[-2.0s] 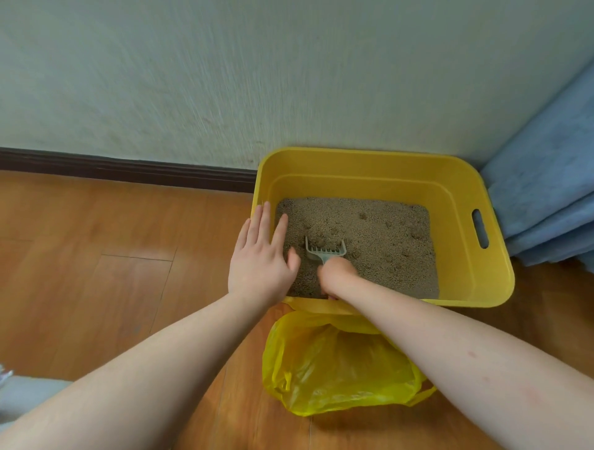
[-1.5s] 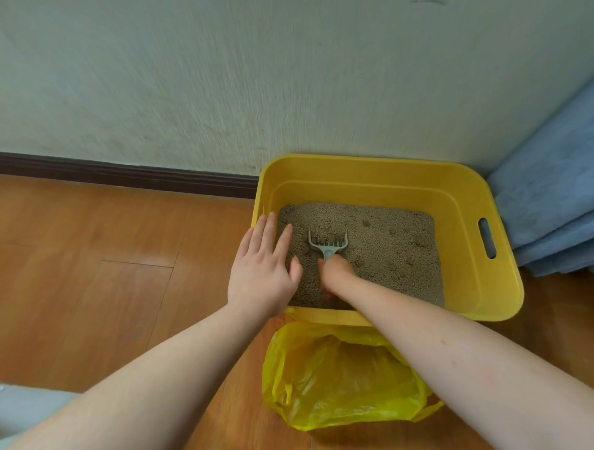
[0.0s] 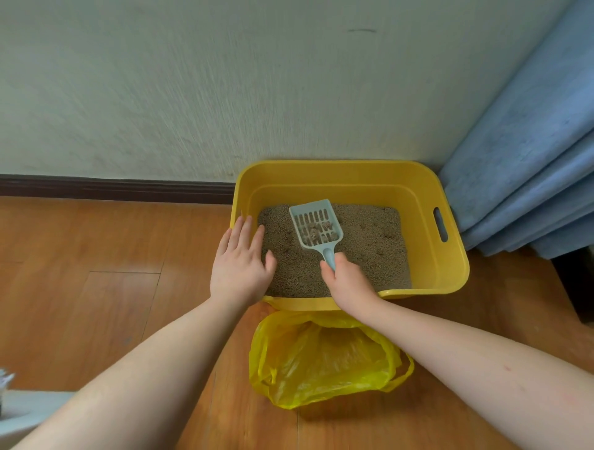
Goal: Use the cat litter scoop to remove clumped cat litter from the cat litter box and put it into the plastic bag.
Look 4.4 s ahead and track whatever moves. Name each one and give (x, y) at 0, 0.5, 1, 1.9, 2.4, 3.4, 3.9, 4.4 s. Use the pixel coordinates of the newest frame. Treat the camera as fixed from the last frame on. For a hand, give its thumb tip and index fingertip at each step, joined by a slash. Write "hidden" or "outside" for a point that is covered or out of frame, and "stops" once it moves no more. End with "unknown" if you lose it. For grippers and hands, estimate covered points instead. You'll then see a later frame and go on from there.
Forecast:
light blue slotted litter scoop: (317, 228) (327, 250) (329, 332) (330, 354) (320, 354) (313, 265) (292, 262) (289, 237)
right hand: (322, 261)/(331, 273) (335, 289)/(345, 301) (351, 378)/(370, 389) (357, 362)/(355, 382) (352, 375)/(353, 388) (329, 287)/(332, 299) (296, 276)/(293, 286) (292, 259)/(290, 267)

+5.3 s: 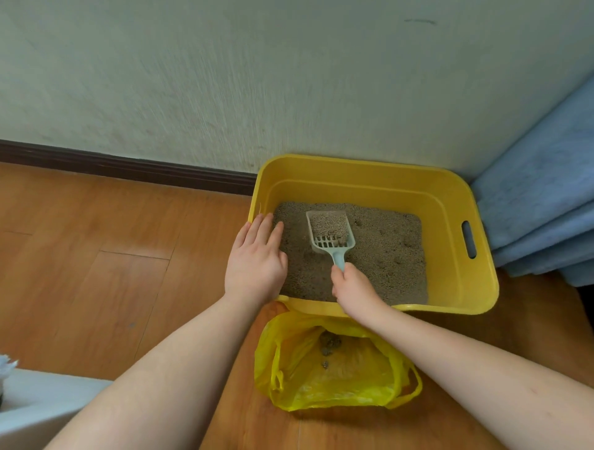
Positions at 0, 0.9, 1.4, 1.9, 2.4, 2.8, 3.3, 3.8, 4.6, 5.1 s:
light blue slotted litter scoop: (331, 235) (360, 251) (343, 315) (331, 358) (337, 356) (334, 355) (348, 276) (351, 282) (352, 249) (354, 240)
left hand: (282, 246)/(278, 220) (283, 250)/(277, 219) (284, 249)/(278, 219) (285, 250)/(279, 219) (285, 249)/(278, 219) (285, 248)/(278, 218) (286, 250)/(282, 219) (285, 251)/(281, 221) (287, 250)/(282, 220) (291, 253)/(290, 222)
right hand: (333, 265)/(333, 281) (363, 289)/(367, 307) (364, 367)/(386, 379) (365, 390)/(364, 387) (374, 380)/(370, 387) (378, 374)/(374, 385) (389, 312)/(385, 338) (377, 294)/(376, 291) (358, 276)/(370, 253) (341, 269)/(350, 251)

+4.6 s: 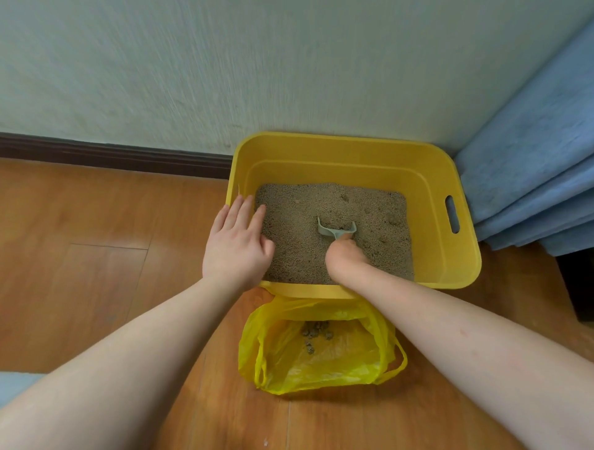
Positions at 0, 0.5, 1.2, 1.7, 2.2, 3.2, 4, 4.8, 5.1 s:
light blue slotted litter scoop: (337, 230) (338, 220) (343, 205) (343, 218) (344, 230) (320, 303) (320, 340) (355, 243) (392, 266)
left hand: (267, 233)/(261, 202) (271, 235)/(270, 204) (269, 234)/(268, 203) (269, 235)/(267, 204) (267, 234)/(265, 204) (267, 234)/(263, 205) (267, 236)/(264, 204) (275, 241)/(277, 210) (279, 245)/(284, 215)
right hand: (343, 257)/(355, 233) (326, 251)/(335, 232) (342, 243)/(348, 243) (344, 259)/(346, 261) (346, 273)/(347, 274) (354, 343)/(354, 339) (363, 350)/(365, 362) (399, 262)/(393, 267) (439, 268)/(433, 273)

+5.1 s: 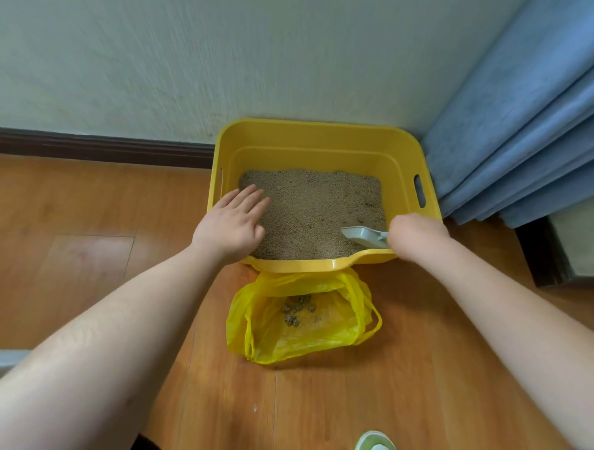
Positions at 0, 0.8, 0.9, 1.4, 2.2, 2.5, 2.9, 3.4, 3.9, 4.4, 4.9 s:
light blue slotted litter scoop: (366, 238) (349, 222) (352, 218) (356, 223) (363, 205) (364, 199) (362, 186) (366, 177) (348, 186) (357, 193) (352, 196)
right hand: (406, 236)/(401, 242) (362, 244)/(360, 236) (362, 243)/(363, 232) (370, 239)/(367, 246) (364, 227)/(359, 226) (370, 218)/(368, 219) (368, 217)/(372, 210) (373, 204)/(378, 217) (367, 212)/(374, 225) (378, 215)/(380, 225) (376, 217)/(377, 228)

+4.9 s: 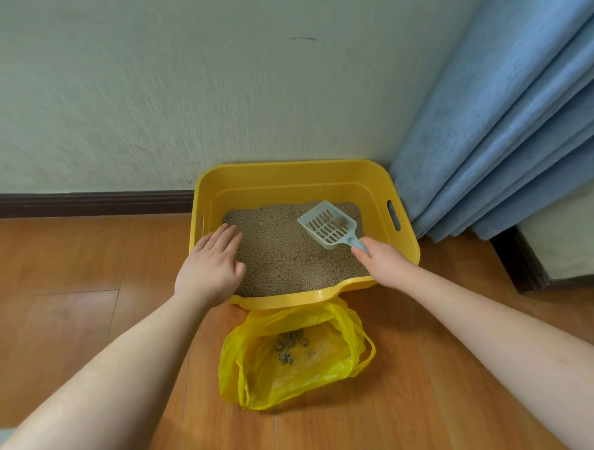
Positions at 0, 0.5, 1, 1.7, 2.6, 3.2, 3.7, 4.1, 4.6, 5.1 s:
light blue slotted litter scoop: (330, 227) (317, 225) (302, 348) (300, 341) (296, 344) (303, 348) (299, 341) (298, 302) (299, 261) (305, 244)
yellow plastic bag: (292, 354) (292, 354) (292, 354) (292, 354) (292, 354) (292, 354) (292, 354) (292, 334) (296, 352) (296, 352)
right hand: (355, 246)/(358, 255) (343, 251)/(346, 260) (338, 364)/(343, 362) (333, 356)/(345, 373) (332, 355)/(326, 346) (329, 351)/(333, 356) (329, 346)/(335, 359) (338, 309)/(346, 327) (341, 266)/(356, 289) (329, 235)/(334, 241)

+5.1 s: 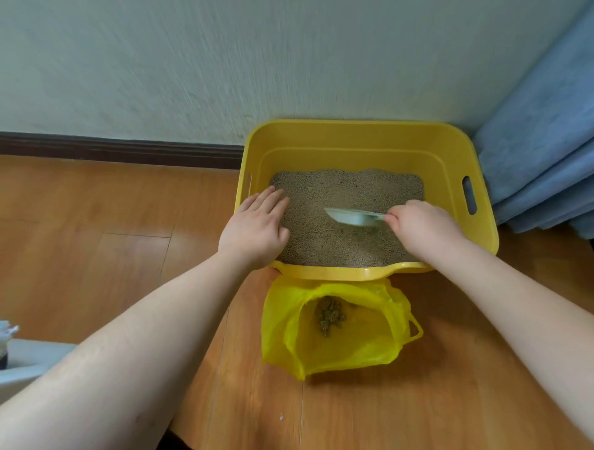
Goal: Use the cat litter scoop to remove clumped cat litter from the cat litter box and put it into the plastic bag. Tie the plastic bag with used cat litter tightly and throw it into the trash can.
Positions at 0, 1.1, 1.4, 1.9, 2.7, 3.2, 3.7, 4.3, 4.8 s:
light blue slotted litter scoop: (355, 217) (338, 211) (348, 210) (348, 210) (348, 210) (348, 210) (348, 210) (348, 210) hidden
yellow plastic bag: (336, 325) (336, 325) (336, 325) (336, 325) (333, 338) (328, 443) hidden hidden hidden
left hand: (283, 222)/(286, 193) (284, 223)/(287, 196) (284, 226)/(292, 195) (328, 292)/(334, 253) (227, 361)/(259, 335) (202, 406)/(190, 434) unknown
right hand: (388, 210)/(391, 218) (349, 215)/(356, 191) (354, 251)/(357, 230) (362, 331)/(366, 305) (411, 412)/(415, 399) outside unknown

